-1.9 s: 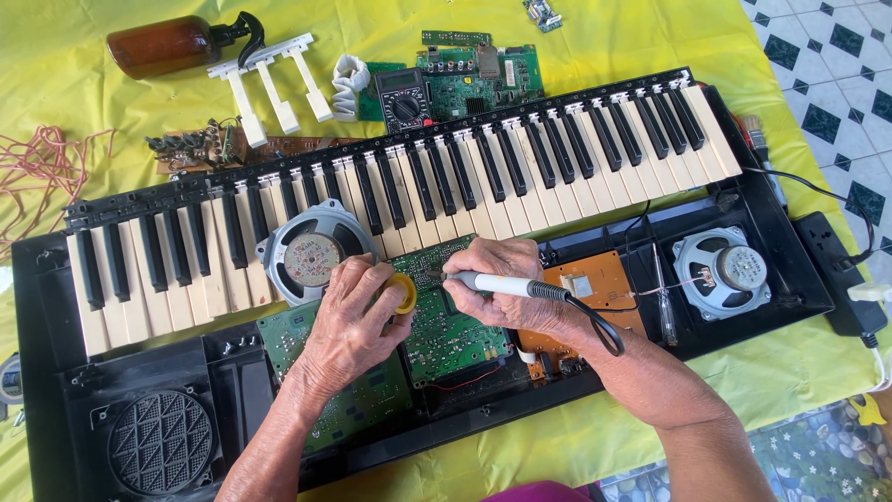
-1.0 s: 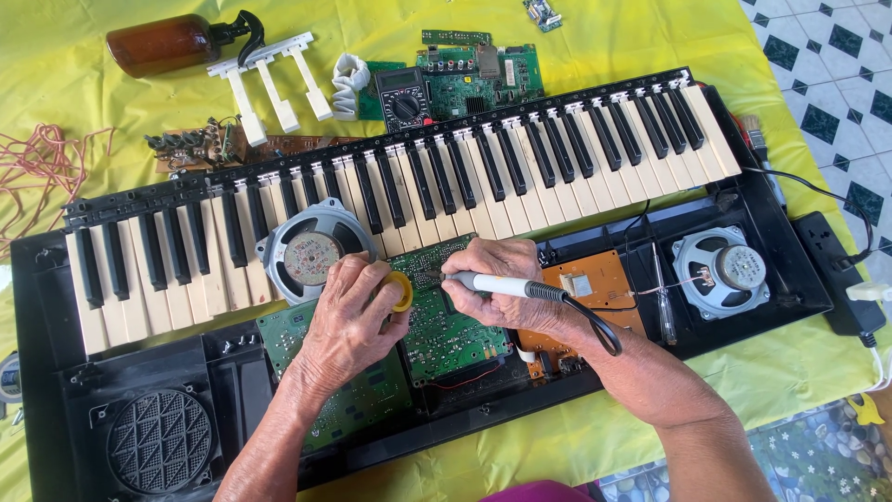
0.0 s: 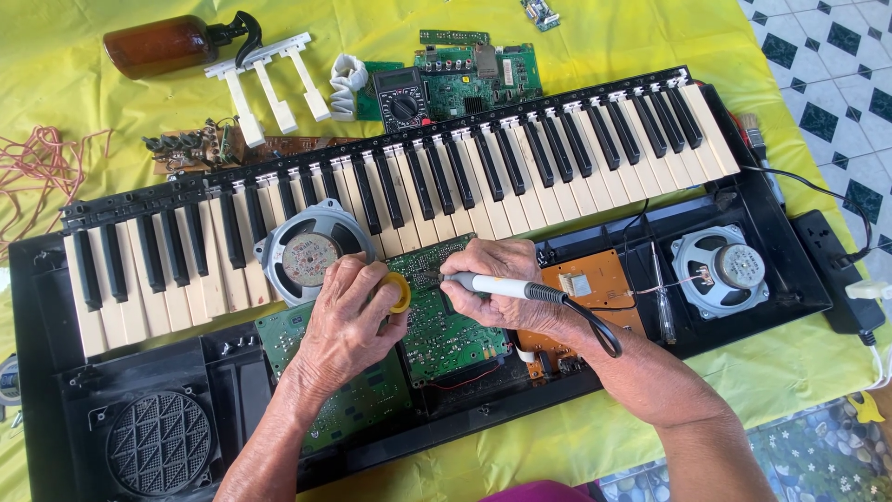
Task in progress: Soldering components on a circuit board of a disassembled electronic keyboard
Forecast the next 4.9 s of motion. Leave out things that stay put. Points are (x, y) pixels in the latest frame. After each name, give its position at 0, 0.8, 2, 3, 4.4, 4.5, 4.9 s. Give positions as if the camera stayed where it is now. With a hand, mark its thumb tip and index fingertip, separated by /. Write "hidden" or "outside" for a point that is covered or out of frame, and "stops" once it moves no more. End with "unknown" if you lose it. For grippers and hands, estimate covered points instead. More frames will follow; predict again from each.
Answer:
white and gray soldering iron: (496, 286) (494, 285) (505, 282) (516, 299) (502, 328) (502, 329) (499, 337)
yellow solder wire spool: (390, 293) (391, 293) (386, 288) (393, 366) stops
left hand: (399, 298)/(394, 293) (399, 299)/(395, 294) (398, 289)/(390, 288) (413, 372)/(393, 368) stops
right hand: (444, 278)/(444, 276) (443, 278)/(442, 276) (449, 273)/(449, 268) (453, 293)/(461, 283) (451, 310)/(456, 305) (452, 311)/(457, 306) (454, 312)/(458, 315)

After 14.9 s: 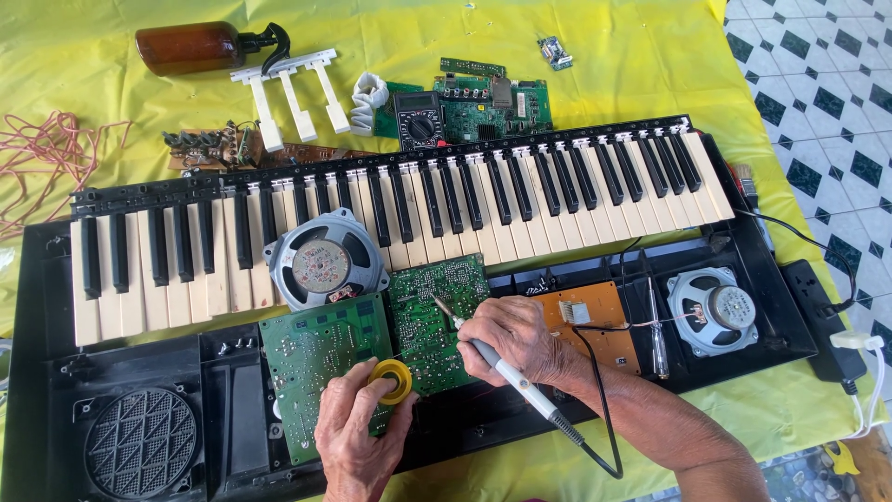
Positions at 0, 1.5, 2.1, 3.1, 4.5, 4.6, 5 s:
white and gray soldering iron: (503, 367) (500, 368) (498, 369) (495, 370) (495, 370) (497, 365) (513, 346)
right hand: (461, 339)/(467, 336) (457, 341)/(463, 339) (454, 342)/(461, 342) (452, 344)/(459, 341) (451, 343)/(458, 339) (453, 339)/(459, 336) (468, 319)/(475, 322)

